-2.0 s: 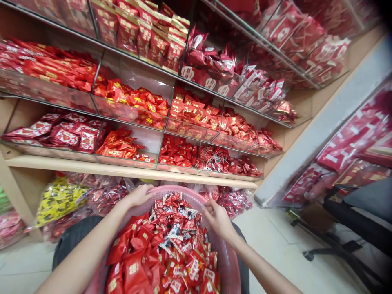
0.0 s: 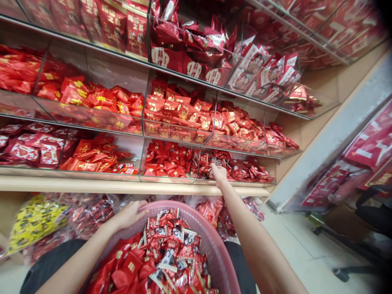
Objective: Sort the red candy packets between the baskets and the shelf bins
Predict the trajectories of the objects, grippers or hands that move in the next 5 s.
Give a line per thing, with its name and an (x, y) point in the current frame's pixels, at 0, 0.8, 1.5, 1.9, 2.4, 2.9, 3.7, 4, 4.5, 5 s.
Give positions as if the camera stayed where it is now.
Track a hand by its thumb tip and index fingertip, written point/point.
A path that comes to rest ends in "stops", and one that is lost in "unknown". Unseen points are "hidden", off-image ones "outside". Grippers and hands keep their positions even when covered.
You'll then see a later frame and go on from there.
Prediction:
pink plastic basket of candy: (159, 257) (159, 268) (158, 271) (158, 269) (160, 266) (159, 256) (157, 263) stops
small red candy packet: hidden (201, 208) (193, 229) (189, 235) hidden hidden hidden hidden hidden hidden
red and white candy packet: hidden hidden hidden hidden hidden (213, 170) (217, 171) (218, 169) (207, 189) (191, 213)

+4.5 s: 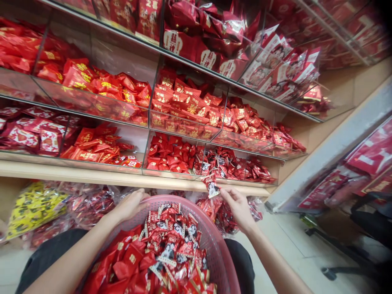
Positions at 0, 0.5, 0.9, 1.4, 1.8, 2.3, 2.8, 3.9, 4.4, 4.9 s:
red and white candy packet: (211, 185) (194, 209) (190, 217) (188, 216) (182, 217) (183, 218) (183, 218) hidden hidden hidden
red and white candy packet: hidden hidden hidden hidden hidden hidden (205, 168) (187, 200) (174, 214) (170, 221)
left hand: (150, 203)/(150, 201) (149, 203)/(149, 201) (149, 203)/(149, 201) (149, 203)/(150, 201) (149, 203)/(150, 201) (149, 203)/(149, 202) (149, 203)/(149, 201) (153, 200)/(156, 196) (169, 207)/(163, 217) (165, 216)/(154, 225)
right hand: (223, 190)/(220, 191) (206, 212)/(205, 218) (201, 217)/(201, 225) (198, 214)/(199, 223) (193, 214)/(196, 224) (202, 201)/(207, 214) (209, 166)/(210, 165) (195, 202)/(196, 204) (181, 217)/(181, 218) (176, 229)/(178, 220)

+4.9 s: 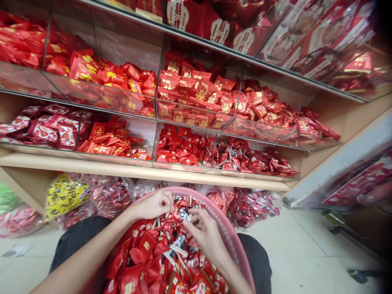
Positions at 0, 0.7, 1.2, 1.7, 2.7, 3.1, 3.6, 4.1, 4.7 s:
pink plastic basket of candy: (173, 250) (173, 250) (172, 242) (171, 236) (170, 246) (169, 249) stops
small red candy packet: hidden hidden hidden (230, 163) (219, 180) (183, 213) hidden hidden hidden
left hand: (176, 208)/(165, 215) (169, 210)/(160, 218) (171, 191)/(161, 202) (165, 186)/(158, 194) (167, 188)/(162, 196) (174, 193)/(179, 193) (175, 203)/(179, 199) (160, 193)/(165, 191) (163, 198)/(168, 200)
right hand: (187, 220)/(188, 212) (185, 225)/(183, 217) (214, 189)/(211, 188) (227, 163)/(236, 164) (226, 188)/(221, 182) (191, 225)/(181, 218) (184, 236)/(174, 230) (194, 235)/(184, 228) (196, 239)/(188, 233)

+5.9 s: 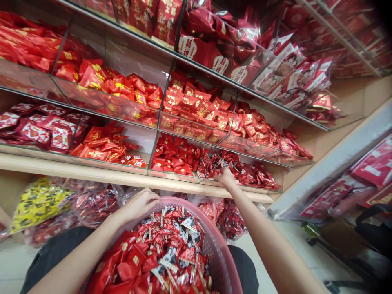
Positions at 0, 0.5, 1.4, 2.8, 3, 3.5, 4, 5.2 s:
pink plastic basket of candy: (160, 255) (160, 263) (160, 262) (165, 252) (165, 247) (167, 240) (167, 237) (159, 245)
small red candy packet: (218, 172) (217, 174) (182, 224) hidden hidden hidden hidden hidden
left hand: (158, 201)/(163, 202) (163, 200)/(163, 205) (162, 216)/(170, 204) (156, 199)/(153, 199) (157, 203)/(152, 206) (157, 204)/(153, 203) (156, 205)/(153, 203) (159, 210)/(159, 202)
right hand: (214, 176)/(220, 171) (222, 182)/(223, 171) (189, 232)/(182, 224) unknown

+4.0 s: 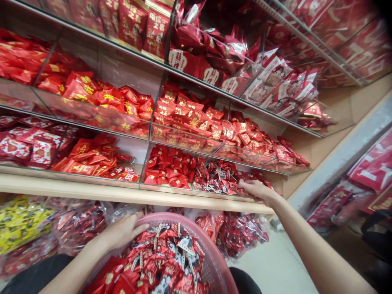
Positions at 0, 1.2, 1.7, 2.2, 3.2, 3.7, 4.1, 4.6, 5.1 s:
pink plastic basket of candy: (159, 265) (149, 278) (155, 279) (156, 275) (158, 269) (157, 272) (157, 274) (155, 275) outside
red and white candy packet: hidden hidden hidden hidden hidden hidden hidden (227, 184) (173, 227)
left hand: (148, 224)/(145, 221) (151, 232)/(151, 221) (154, 240)/(155, 224) (157, 228)/(155, 225) (154, 222)/(156, 214) (153, 223)/(156, 214) (153, 223)/(156, 216) (153, 224)/(156, 217) (165, 229)/(171, 218)
right hand: (236, 186)/(240, 189) (186, 209)/(180, 220) (196, 222)/(191, 229) (200, 226)/(196, 232) unknown

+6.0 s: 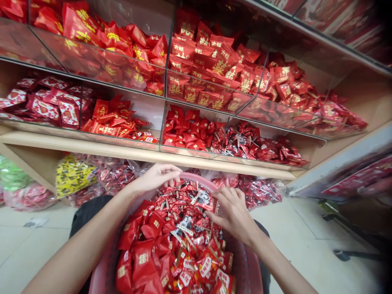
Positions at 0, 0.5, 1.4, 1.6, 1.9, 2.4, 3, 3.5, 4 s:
pink plastic basket of candy: (175, 243) (175, 246) (173, 245) (172, 245) (171, 243) (176, 237) (178, 209) (180, 211) (177, 220)
left hand: (180, 175)/(183, 176) (172, 173)/(173, 171) (172, 175)/(173, 171) (172, 175)/(173, 170) (171, 175)/(172, 172) (172, 177)/(172, 175) (172, 174)/(172, 176) stops
right hand: (208, 211)/(210, 198) (194, 247)/(200, 239) (177, 237)/(172, 230) (180, 235)/(171, 227) (219, 231)/(210, 214) (254, 264)/(254, 249) (249, 150)/(252, 146) (240, 151)/(249, 150) (241, 146)/(247, 146)

